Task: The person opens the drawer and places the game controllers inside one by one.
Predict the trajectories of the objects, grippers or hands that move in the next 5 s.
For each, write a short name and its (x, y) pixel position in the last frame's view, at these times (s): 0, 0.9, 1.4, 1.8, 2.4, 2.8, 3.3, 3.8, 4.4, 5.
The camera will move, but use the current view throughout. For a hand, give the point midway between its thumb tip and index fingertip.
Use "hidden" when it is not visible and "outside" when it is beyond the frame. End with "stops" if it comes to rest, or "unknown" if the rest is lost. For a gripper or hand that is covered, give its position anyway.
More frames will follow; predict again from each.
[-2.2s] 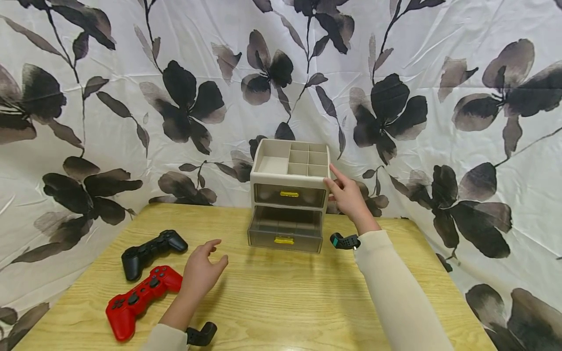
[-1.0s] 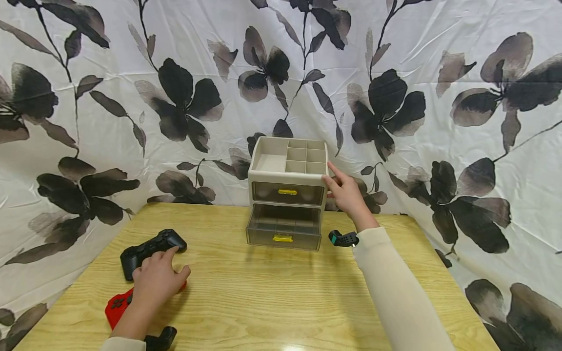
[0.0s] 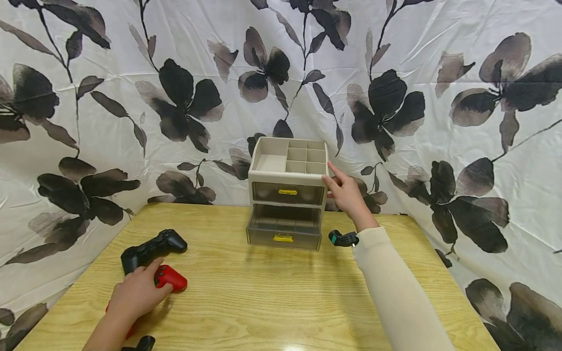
red game controller: (163, 280) (162, 281) (163, 277) (172, 264) (187, 242) (201, 226) (215, 215) (223, 206) (242, 196) (263, 193)

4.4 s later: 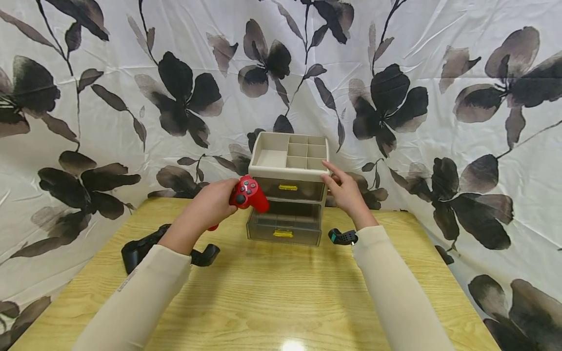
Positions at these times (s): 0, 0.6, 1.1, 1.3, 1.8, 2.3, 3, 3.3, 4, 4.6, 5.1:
red game controller: (243, 195) (264, 192) (278, 194) (283, 195) (293, 200) (294, 207) (295, 215) (294, 216) (293, 218) (291, 218) (285, 218)
left hand: (231, 196) (251, 192) (265, 194) (271, 194) (280, 200) (284, 208) (283, 213) (283, 215) (280, 217) (279, 215) (276, 212)

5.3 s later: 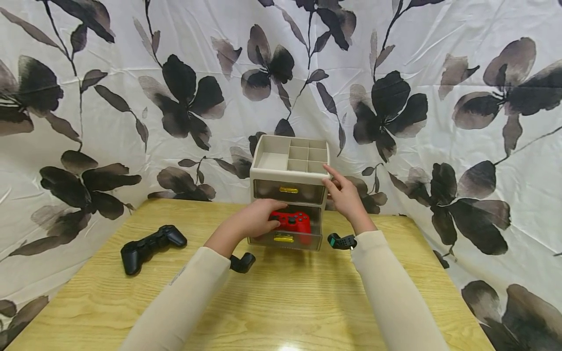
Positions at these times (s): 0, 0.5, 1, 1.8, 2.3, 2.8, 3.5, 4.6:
left hand: (276, 214) (270, 212) (262, 214) (262, 227) (266, 236) (269, 237) (271, 235) (271, 228)

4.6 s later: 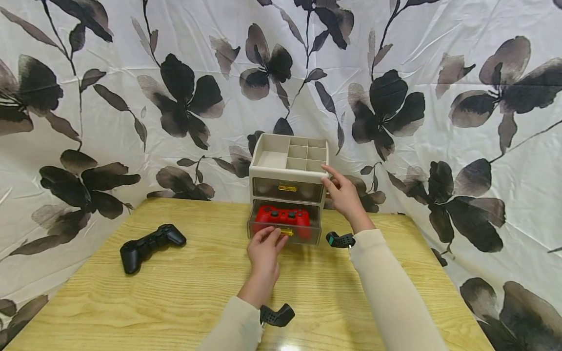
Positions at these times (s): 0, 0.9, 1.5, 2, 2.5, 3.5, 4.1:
translucent drawer with yellow handle: (283, 231) (285, 223) (285, 216) (286, 212) stops
left hand: (271, 227) (271, 219) (271, 212) (272, 207) (273, 204) (271, 208) (266, 217)

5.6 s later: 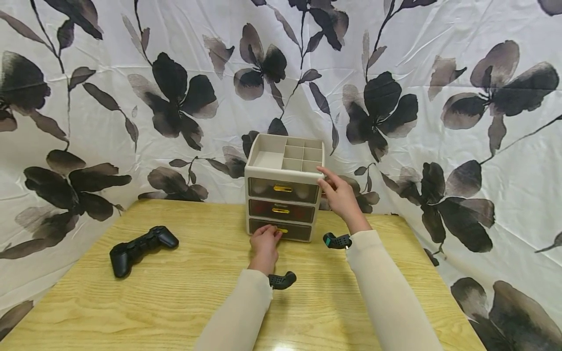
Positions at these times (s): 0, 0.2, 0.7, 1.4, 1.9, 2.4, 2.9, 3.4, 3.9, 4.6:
translucent drawer with yellow handle: (281, 230) (281, 232) (279, 239) (278, 247) (279, 254) (276, 257) stops
left hand: (267, 224) (267, 227) (265, 233) (265, 243) (265, 251) (261, 255) (257, 256) (234, 254) (206, 241) (170, 231)

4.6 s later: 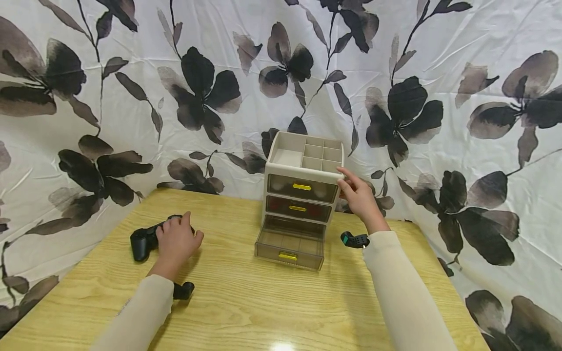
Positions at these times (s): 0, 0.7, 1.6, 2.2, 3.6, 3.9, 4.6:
black game controller: (154, 236) (160, 234) (170, 228) (184, 224) (240, 210) (253, 210) (277, 211)
left hand: (188, 221) (175, 221) (161, 231) (177, 226) (229, 208) (240, 210) (265, 210)

